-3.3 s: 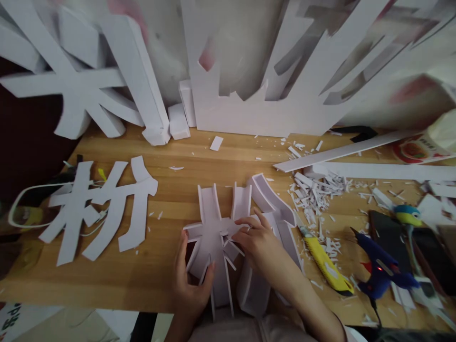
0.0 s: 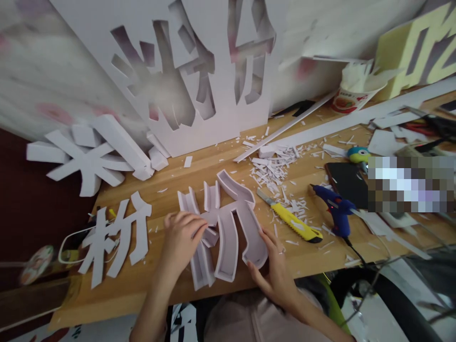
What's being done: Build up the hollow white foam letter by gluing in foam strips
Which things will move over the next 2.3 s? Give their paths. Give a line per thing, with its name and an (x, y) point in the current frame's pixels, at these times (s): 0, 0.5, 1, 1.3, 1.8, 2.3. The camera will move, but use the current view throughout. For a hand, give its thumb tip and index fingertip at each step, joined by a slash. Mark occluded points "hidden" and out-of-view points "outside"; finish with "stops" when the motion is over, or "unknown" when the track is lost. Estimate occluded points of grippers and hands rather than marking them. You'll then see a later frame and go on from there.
right hand: (252, 259)/(259, 232) (250, 264)/(255, 236) (249, 266)/(252, 239) (249, 265)/(250, 240) (251, 260)/(250, 245) (252, 259)/(250, 247)

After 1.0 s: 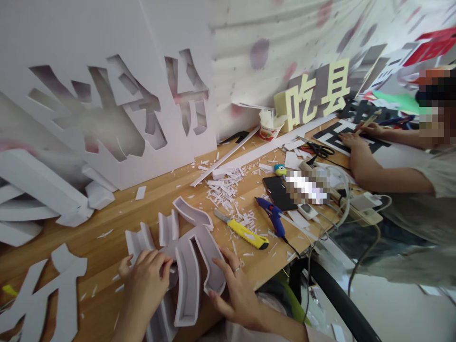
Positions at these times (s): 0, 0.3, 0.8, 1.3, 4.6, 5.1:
right hand: (212, 294)/(212, 262) (212, 293)/(210, 264) (213, 286)/(210, 270) (213, 285)/(211, 272) unknown

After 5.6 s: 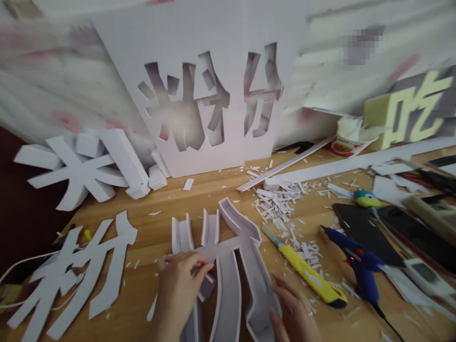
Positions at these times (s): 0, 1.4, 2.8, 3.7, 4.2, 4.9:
right hand: (279, 304)/(274, 287) (248, 201)/(250, 191) outside (248, 327)/(243, 312) (289, 316)/(273, 295) (296, 340)/outside

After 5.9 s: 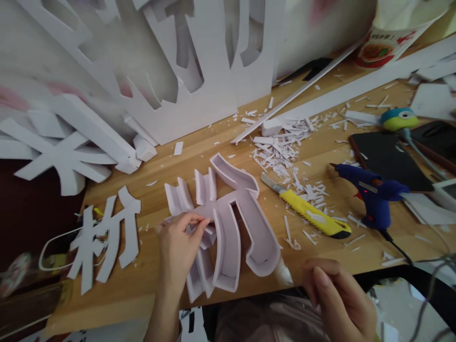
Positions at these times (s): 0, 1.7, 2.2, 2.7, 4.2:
left hand: (205, 219)/(205, 224) (205, 219)/(204, 222) (206, 217)/(208, 218) (206, 214)/(207, 224) (152, 243)/(156, 238)

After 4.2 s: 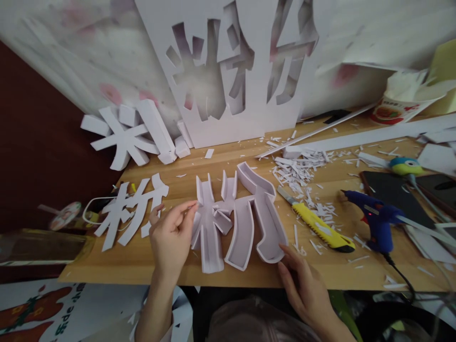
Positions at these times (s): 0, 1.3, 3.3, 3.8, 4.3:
left hand: (194, 207)/(196, 205) (204, 201)/(210, 203) unknown
right hand: (282, 264)/(278, 246) (284, 266)/(274, 253) (323, 211)/(317, 211) (275, 163)/(279, 158) (261, 158)/(266, 158)

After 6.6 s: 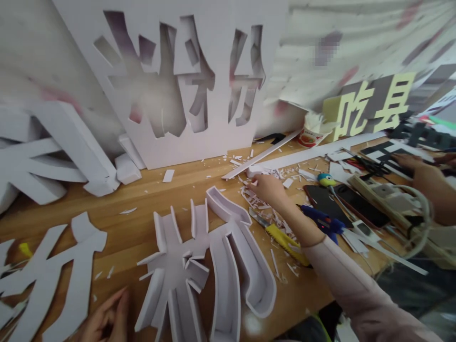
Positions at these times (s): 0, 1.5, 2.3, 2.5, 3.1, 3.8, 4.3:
small white foam strip: (249, 181) (201, 237) (189, 254) (186, 255) (195, 254) (189, 254) (189, 257)
left hand: (124, 292)/(118, 290) (112, 310)/(116, 308) (121, 297)/(120, 297) (125, 299)/(121, 295) (126, 295)/(121, 291) unknown
right hand: (248, 184)/(252, 182) (204, 244)/(216, 253) (192, 250)/(199, 261) (190, 249)/(197, 262) (198, 247)/(200, 257) (199, 252)/(203, 257) (197, 252)/(204, 261)

